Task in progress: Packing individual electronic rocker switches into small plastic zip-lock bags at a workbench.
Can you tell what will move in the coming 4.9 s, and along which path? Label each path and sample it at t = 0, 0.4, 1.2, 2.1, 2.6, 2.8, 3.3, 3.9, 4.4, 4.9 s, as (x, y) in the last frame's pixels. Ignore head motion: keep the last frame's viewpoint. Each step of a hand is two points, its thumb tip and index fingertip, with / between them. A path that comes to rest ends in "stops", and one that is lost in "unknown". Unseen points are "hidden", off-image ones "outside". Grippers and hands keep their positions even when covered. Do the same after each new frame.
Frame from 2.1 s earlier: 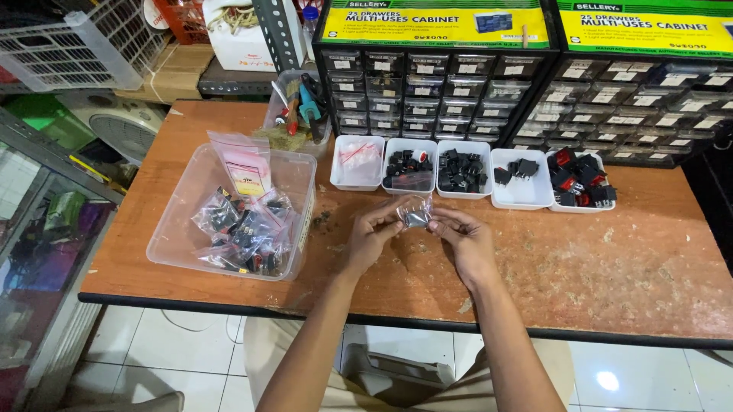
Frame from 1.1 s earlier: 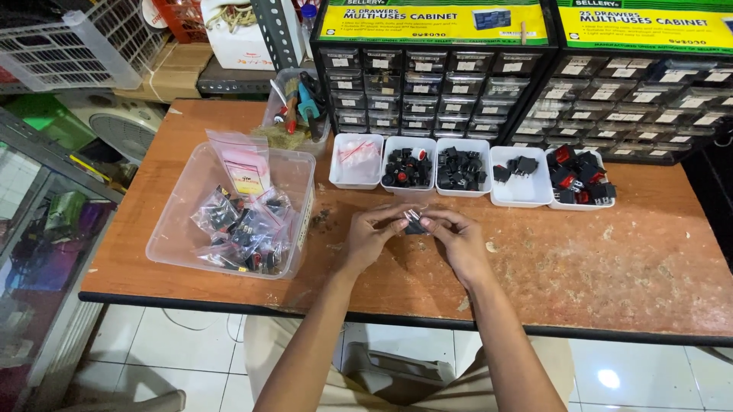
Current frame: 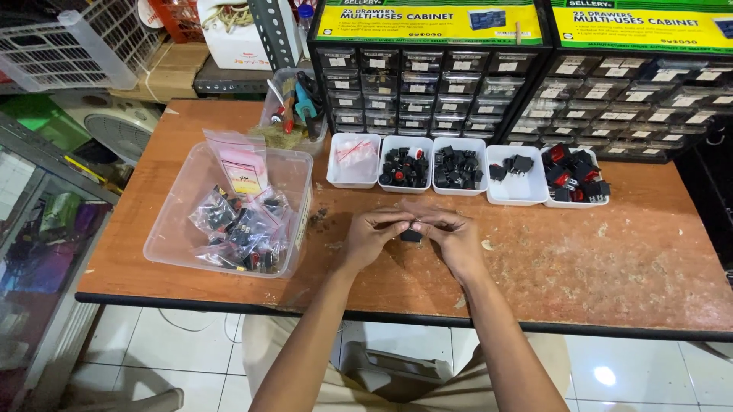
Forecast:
small zip-lock bag with black switch: (411, 228) (411, 229) (414, 235) (411, 246) (410, 246) (409, 246) (402, 236) (401, 235) (405, 238) (405, 242)
left hand: (410, 226)/(412, 214) (409, 224)/(410, 204) (413, 232)/(414, 201) (410, 218)/(411, 211) (407, 218)/(410, 216) (405, 218)/(408, 216) (396, 208)/(396, 206) (394, 206)/(395, 205) (403, 215)/(402, 211) (407, 218)/(408, 215)
right hand: (403, 223)/(408, 213) (410, 224)/(413, 211) (422, 211)/(416, 205) (414, 223)/(414, 217) (412, 222)/(412, 214) (414, 218)/(411, 214) (421, 215)/(415, 213) (421, 216)/(419, 214) (425, 221)/(420, 217) (407, 226)/(406, 219)

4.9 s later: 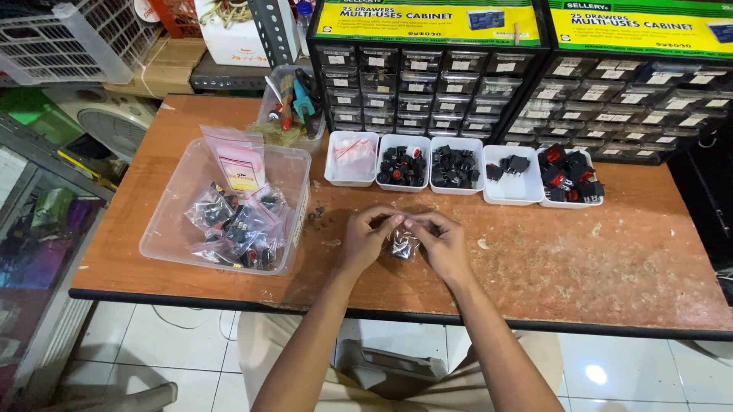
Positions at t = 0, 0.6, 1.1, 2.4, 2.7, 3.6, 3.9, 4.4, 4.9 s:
small zip-lock bag with black switch: (402, 240) (403, 235) (368, 213) (249, 208) stops
small clear zip-lock bag: hidden hidden hidden hidden (367, 145) (424, 216) (412, 216) (411, 228) (416, 223)
left hand: (404, 217)/(405, 214) (396, 208)/(393, 206) (358, 181)/(362, 180) (369, 180)/(370, 181) (356, 156)/(357, 151) (413, 212)/(412, 208) (395, 198)/(404, 208) (423, 205)/(420, 199) (416, 203)/(415, 202)
right hand: (404, 225)/(403, 218) (418, 217)/(415, 212) (439, 209)/(435, 207) (436, 210)/(433, 209) (438, 209)/(434, 207) (420, 218)/(436, 197) (442, 207)/(440, 202) (421, 212)/(424, 203) (420, 216)/(422, 220)

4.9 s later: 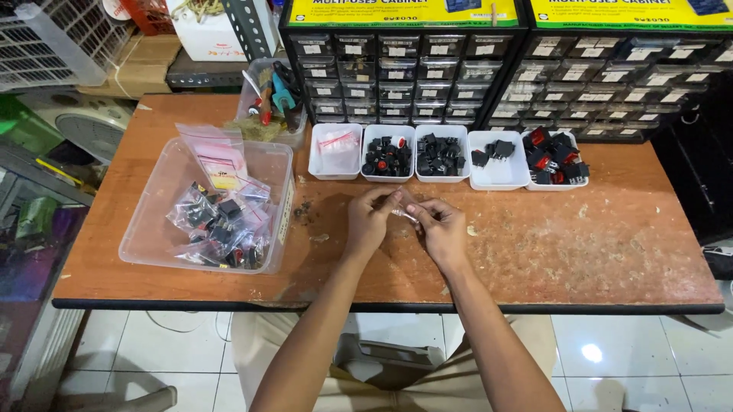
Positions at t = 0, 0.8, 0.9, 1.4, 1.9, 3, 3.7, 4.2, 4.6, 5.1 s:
small clear zip-lock bag: (402, 213) (394, 215) (393, 215) (407, 215) (401, 216) (400, 217) (394, 213) (404, 212) (400, 215) (404, 195)
left hand: (401, 193)/(401, 191) (384, 189)/(382, 191) (379, 186)/(378, 191) (420, 215)/(410, 210) (398, 205)/(398, 203) (391, 195)/(403, 187) (384, 192)/(392, 190) (401, 205)/(402, 199) (398, 207)/(393, 194) (397, 211)/(379, 176)
right hand: (406, 206)/(408, 209) (411, 204)/(406, 206) (409, 206)/(405, 206) (411, 202)/(414, 200) (405, 207)/(404, 208) (403, 211)/(404, 206) (402, 225)/(397, 215) (420, 205)/(422, 197) (404, 218)/(418, 192) (396, 225)/(414, 187)

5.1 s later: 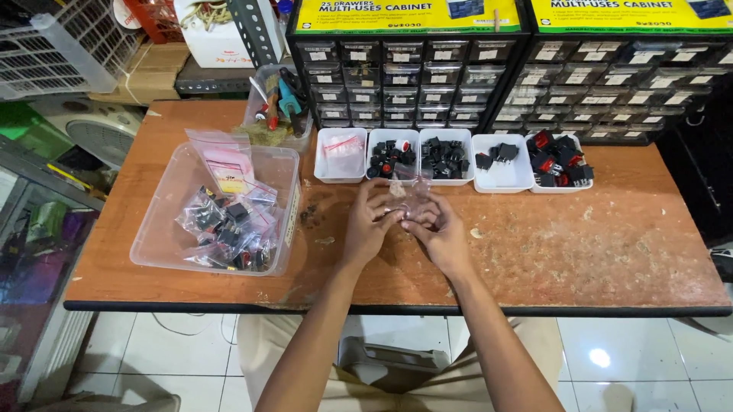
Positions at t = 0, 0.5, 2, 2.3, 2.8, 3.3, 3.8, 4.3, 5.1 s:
small clear zip-lock bag: (409, 198) (412, 209) (400, 203) (393, 203) (402, 207) (408, 214) (414, 219) (416, 228) (410, 219)
black rocker switch: (483, 161) (483, 161) (483, 161) (483, 161) (487, 166) (457, 190) (428, 211) (425, 226) (427, 228)
left hand: (403, 214)/(385, 180) (403, 224)/(407, 188) (420, 212)/(393, 184) (410, 203)/(390, 181) (422, 217)/(397, 179) (430, 222)/(414, 188) (433, 231)/(418, 194) (432, 238)/(428, 204) (415, 234)/(410, 207)
right hand: (401, 228)/(419, 191) (422, 207)/(420, 205) (407, 213)/(409, 227) (434, 202)/(427, 197) (481, 177)/(483, 160) (465, 202)/(469, 182) (434, 219)/(438, 206) (429, 228)/(433, 216) (432, 228)/(441, 212)

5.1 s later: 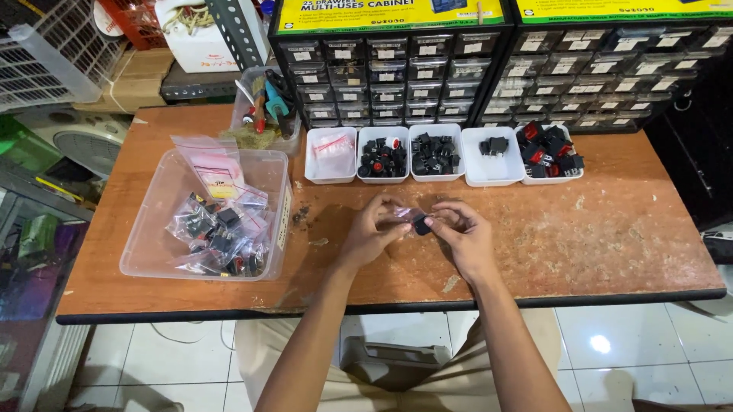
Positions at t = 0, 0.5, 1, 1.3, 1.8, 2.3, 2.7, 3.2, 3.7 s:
small clear zip-lock bag: (404, 216) (406, 218) (405, 220) (407, 223) (399, 236) (404, 228) (401, 233) (400, 239) (411, 218)
right hand: (427, 224)/(435, 208) (421, 226)/(427, 216) (425, 224)/(429, 217) (425, 221)/(432, 211) (420, 226)/(430, 209) (422, 225)/(436, 207) (412, 236)/(429, 213) (419, 230)/(423, 214) (423, 225)/(431, 205)

